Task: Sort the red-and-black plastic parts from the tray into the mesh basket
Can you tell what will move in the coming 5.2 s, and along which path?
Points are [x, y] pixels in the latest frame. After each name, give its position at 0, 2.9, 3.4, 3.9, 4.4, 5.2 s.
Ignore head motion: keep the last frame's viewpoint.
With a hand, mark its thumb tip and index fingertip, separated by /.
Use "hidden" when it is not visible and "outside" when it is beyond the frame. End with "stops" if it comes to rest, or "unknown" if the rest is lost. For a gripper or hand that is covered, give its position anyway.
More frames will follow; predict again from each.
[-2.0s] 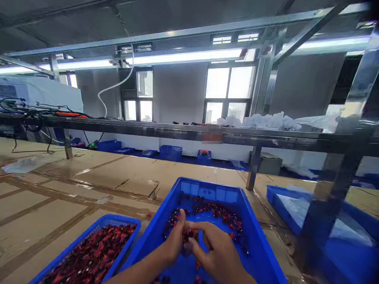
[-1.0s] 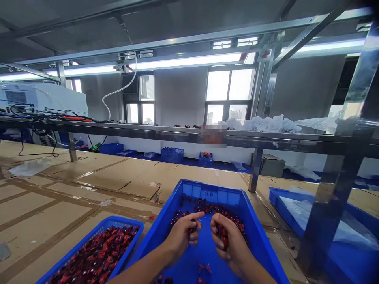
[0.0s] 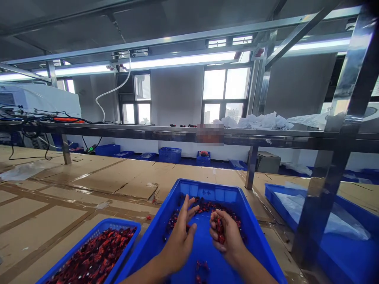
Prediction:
handful of red-and-black plastic parts: hidden hidden [188, 254] [188, 254] [192, 264] [201, 257]
right hand: [215, 210]/[212, 219] [120, 232]/[124, 235] [192, 249]/[193, 237] [210, 234]/[204, 235] [217, 233]/[210, 236] [204, 236]/[205, 255]

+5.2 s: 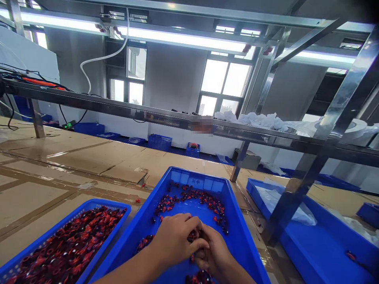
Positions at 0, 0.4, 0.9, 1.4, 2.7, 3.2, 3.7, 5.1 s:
handful of red-and-black plastic parts: [193, 236] [189, 229] [185, 223] [187, 224] [185, 234] [185, 232] [184, 232] [186, 240]
small bunch of red-and-black plastic parts: hidden hidden hidden [208, 227] hidden [206, 238] [208, 240] [203, 239]
left hand: [207, 243]/[199, 234] [199, 234]/[207, 217] [206, 232]/[202, 214] [204, 229]/[204, 213] [196, 209]/[198, 206] [192, 208]/[195, 223] [185, 203]/[190, 232] [185, 206]/[192, 236]
right hand: [196, 219]/[196, 234] [201, 220]/[197, 222] [206, 211]/[208, 227] [206, 217]/[202, 223] [194, 219]/[192, 228] [189, 232]/[187, 224] [201, 220]/[197, 226] [192, 234]/[187, 235]

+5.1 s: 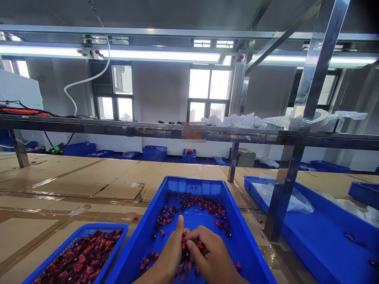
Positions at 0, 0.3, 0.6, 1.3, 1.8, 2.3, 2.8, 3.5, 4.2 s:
handful of red-and-black plastic parts: [185, 252] [183, 253] [184, 250] [185, 262] [184, 254] [185, 256] [186, 256] [183, 256] [186, 264]
small bunch of red-and-black plastic parts: [201, 247] [201, 245] [201, 245] [205, 239] [209, 235] [215, 230] [212, 240] [199, 250] hidden
left hand: [181, 215]/[192, 246] [181, 214]/[186, 240] [182, 216]/[187, 239] [183, 216]/[199, 252] [181, 213]/[193, 244] [183, 215]/[195, 243] [177, 216]/[196, 244] [177, 215]/[194, 241] [180, 219]/[203, 246]
right hand: [190, 243]/[186, 246] [188, 244]/[188, 243] [185, 247]/[189, 247] [187, 249]/[183, 247] [208, 215]/[203, 228] [211, 211]/[209, 222] [204, 224]/[201, 223] [187, 252]/[181, 240] [188, 271]/[181, 257]

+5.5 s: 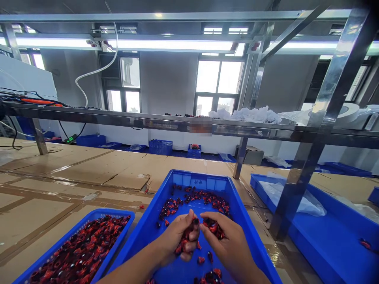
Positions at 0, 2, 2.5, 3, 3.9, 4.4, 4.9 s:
handful of red-and-black plastic parts: [186, 237] hidden [178, 232] [187, 240] [187, 228] [184, 227] [189, 239]
right hand: [203, 227]/[200, 218] [95, 232]/[79, 230] [183, 248]/[174, 232] [188, 243]/[180, 238] [194, 224]/[188, 215] [200, 223]/[200, 209] [194, 223]/[188, 218]

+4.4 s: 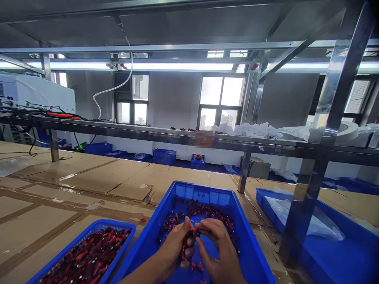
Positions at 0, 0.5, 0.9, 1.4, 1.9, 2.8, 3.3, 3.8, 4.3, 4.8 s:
handful of red-and-black plastic parts: [187, 243] [190, 257] [187, 254] [189, 254] [184, 251] [186, 252] [186, 258] [191, 259] [187, 259] [188, 258]
left hand: [188, 215]/[193, 234] [191, 222]/[196, 247] [184, 216]/[198, 232] [189, 221]/[200, 232] [195, 225]/[199, 229] [197, 224]/[198, 242] [188, 219]/[197, 242] [200, 229]/[198, 258] [198, 230]/[198, 245] [199, 227]/[202, 233]
right hand: [202, 240]/[202, 224] [197, 239]/[191, 234] [198, 244]/[195, 241] [196, 246]/[192, 252] [197, 243]/[194, 229] [206, 232]/[208, 241] [187, 273]/[184, 261] [202, 239]/[202, 243] [199, 239]/[196, 233] [215, 221]/[208, 227]

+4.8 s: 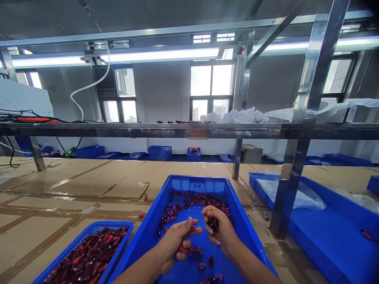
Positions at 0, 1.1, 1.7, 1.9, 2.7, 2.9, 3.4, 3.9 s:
handful of red-and-black plastic parts: [184, 247] [184, 238] [189, 236] [193, 233] [206, 227] [211, 226] [218, 227] hidden
left hand: [193, 217]/[197, 222] [182, 219]/[188, 219] [182, 235]/[191, 211] [184, 230]/[189, 209] [189, 217]/[194, 222] [185, 218]/[194, 217] [184, 226]/[192, 234] [77, 269]/[88, 244]
right hand: [207, 209]/[202, 215] [190, 229]/[190, 230] [187, 240]/[180, 235] [188, 236]/[185, 232] [195, 226]/[192, 221] [199, 223]/[197, 218] [202, 223]/[203, 216] unknown

